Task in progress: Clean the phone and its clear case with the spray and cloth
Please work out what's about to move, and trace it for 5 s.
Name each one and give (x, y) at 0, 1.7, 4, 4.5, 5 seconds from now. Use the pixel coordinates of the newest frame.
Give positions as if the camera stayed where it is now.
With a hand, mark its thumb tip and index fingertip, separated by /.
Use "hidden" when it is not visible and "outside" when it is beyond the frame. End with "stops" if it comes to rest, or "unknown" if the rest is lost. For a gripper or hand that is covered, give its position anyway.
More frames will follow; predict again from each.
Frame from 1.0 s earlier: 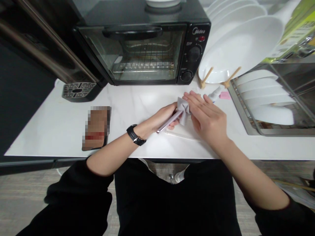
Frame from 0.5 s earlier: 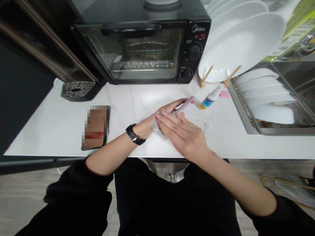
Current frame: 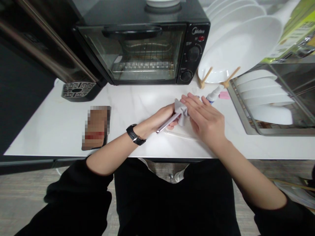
lilac smartphone: (172, 119) (178, 112) (173, 120) (177, 113) (171, 121)
gray cleaning cloth: (181, 111) (156, 126) (183, 111) (149, 128) (182, 112)
left hand: (182, 105)/(182, 114) (184, 117)/(190, 106) (184, 105)/(182, 115) (183, 119)/(190, 102) (183, 104)/(182, 115)
right hand: (191, 113)/(179, 100) (171, 129)/(158, 120) (192, 111)/(181, 98) (161, 137)/(150, 128) (191, 114)/(180, 99)

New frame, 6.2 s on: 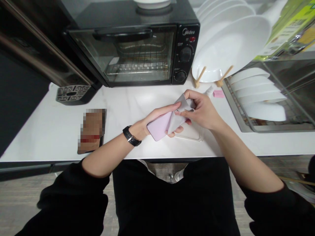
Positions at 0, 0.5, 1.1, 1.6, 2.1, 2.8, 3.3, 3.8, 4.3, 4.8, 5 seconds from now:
lilac smartphone: (167, 123) (160, 116) (161, 115) (159, 115) (158, 116) (158, 116) (161, 114) (160, 116) (160, 113) (160, 115) (157, 115)
gray cleaning cloth: (181, 112) (175, 104) (177, 103) (175, 106) (175, 107) (174, 106) (179, 105) (178, 104) (177, 102) (180, 102) (177, 104)
left hand: (183, 103)/(189, 115) (174, 97)/(185, 109) (174, 98)/(187, 111) (171, 100)/(183, 106) (172, 101)/(181, 112) (172, 100)/(184, 112) (172, 99)/(180, 110) (174, 99)/(185, 108) (173, 97)/(181, 110) (173, 100)/(183, 111) (171, 100)/(181, 111)
right hand: (173, 118)/(183, 108) (166, 107)/(172, 101) (172, 101)/(169, 99) (167, 105)/(166, 101) (166, 110)/(168, 103) (169, 104)/(169, 101) (173, 103)/(168, 98) (171, 100)/(169, 98) (171, 102)/(167, 96) (175, 103)/(168, 98) (168, 110)/(166, 101)

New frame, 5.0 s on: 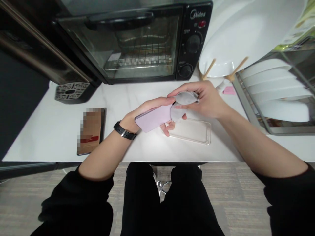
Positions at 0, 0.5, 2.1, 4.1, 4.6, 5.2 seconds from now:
lilac smartphone: (160, 116) (162, 117) (164, 118) (181, 108) (197, 108) (175, 101)
gray cleaning cloth: (183, 104) (186, 105) (192, 107) (203, 113) (226, 113) (198, 103)
left hand: (176, 99)/(186, 111) (180, 102)/(184, 117) (181, 103)/(183, 123) (175, 83)/(186, 90) (190, 109)/(199, 83) (177, 102)/(184, 96)
right hand: (172, 110)/(170, 100) (177, 110)/(170, 101) (182, 114)/(173, 103) (184, 114)/(184, 108) (190, 119)/(204, 104) (193, 105)/(184, 88)

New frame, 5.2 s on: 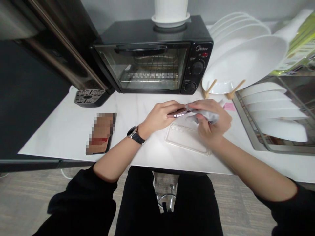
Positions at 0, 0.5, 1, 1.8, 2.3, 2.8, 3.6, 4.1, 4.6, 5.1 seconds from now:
lilac smartphone: (179, 113) (178, 110) (177, 114) (176, 111) (175, 112) (168, 114) (168, 113) (170, 113) (172, 117) (175, 121)
gray cleaning cloth: (198, 117) (185, 110) (185, 114) (187, 113) (186, 111) (176, 115) (174, 111) (181, 115) (176, 117) (189, 123)
left hand: (181, 113)/(187, 109) (178, 112)/(179, 113) (177, 113)/(176, 117) (181, 112)/(172, 118) (180, 111)/(173, 116) (177, 111)/(173, 115) (177, 109)/(171, 115) (177, 109)/(172, 115) (176, 113)/(174, 116) (182, 118)/(185, 114)
right hand: (195, 118)/(188, 104) (187, 111)/(182, 95) (188, 114)/(181, 99) (190, 114)/(183, 99) (189, 114)/(180, 100) (185, 117)/(181, 103) (185, 117)/(180, 103) (188, 115)/(182, 102) (185, 118)/(179, 107) (188, 124)/(178, 115)

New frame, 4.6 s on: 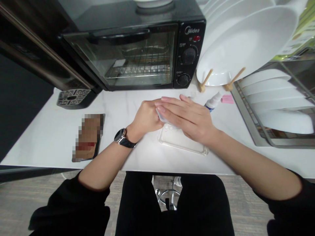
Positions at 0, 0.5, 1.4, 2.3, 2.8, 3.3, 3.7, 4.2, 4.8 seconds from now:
lilac smartphone: (163, 116) (166, 121) (164, 110) (164, 110) (164, 110) (164, 114) (185, 96) (188, 102) (181, 109)
gray cleaning cloth: (163, 117) (180, 124) (179, 110) (170, 108) (170, 109) (167, 111) (156, 117) (181, 105) (167, 120)
left hand: (167, 111)/(165, 115) (173, 117)/(178, 111) (177, 111)/(172, 112) (173, 108)/(167, 115) (172, 108)/(165, 115) (174, 111)/(164, 117) (172, 113)/(161, 120) (171, 117)/(162, 122) (170, 113)/(162, 119)
right hand: (176, 117)/(163, 105) (178, 124)/(166, 115) (183, 109)/(171, 96) (176, 112)/(164, 92) (177, 114)/(165, 89) (175, 117)/(160, 97) (171, 123)/(152, 107) (168, 127)/(150, 112) (172, 123)/(156, 102)

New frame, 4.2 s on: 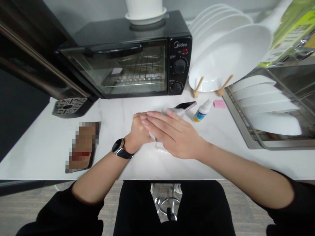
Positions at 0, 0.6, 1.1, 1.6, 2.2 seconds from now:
lilac smartphone: (180, 109) (174, 116) (155, 117) (164, 114) (159, 112)
gray cleaning cloth: (173, 112) (161, 127) (173, 123) (164, 132) (163, 131)
left hand: (165, 124)/(156, 129) (164, 120)/(157, 126) (170, 123)/(149, 110) (167, 120)/(173, 116) (162, 115)/(166, 115)
right hand: (163, 134)/(144, 120) (166, 130)/(149, 110) (176, 120)/(163, 112) (170, 129)/(157, 126) (168, 128)/(155, 121)

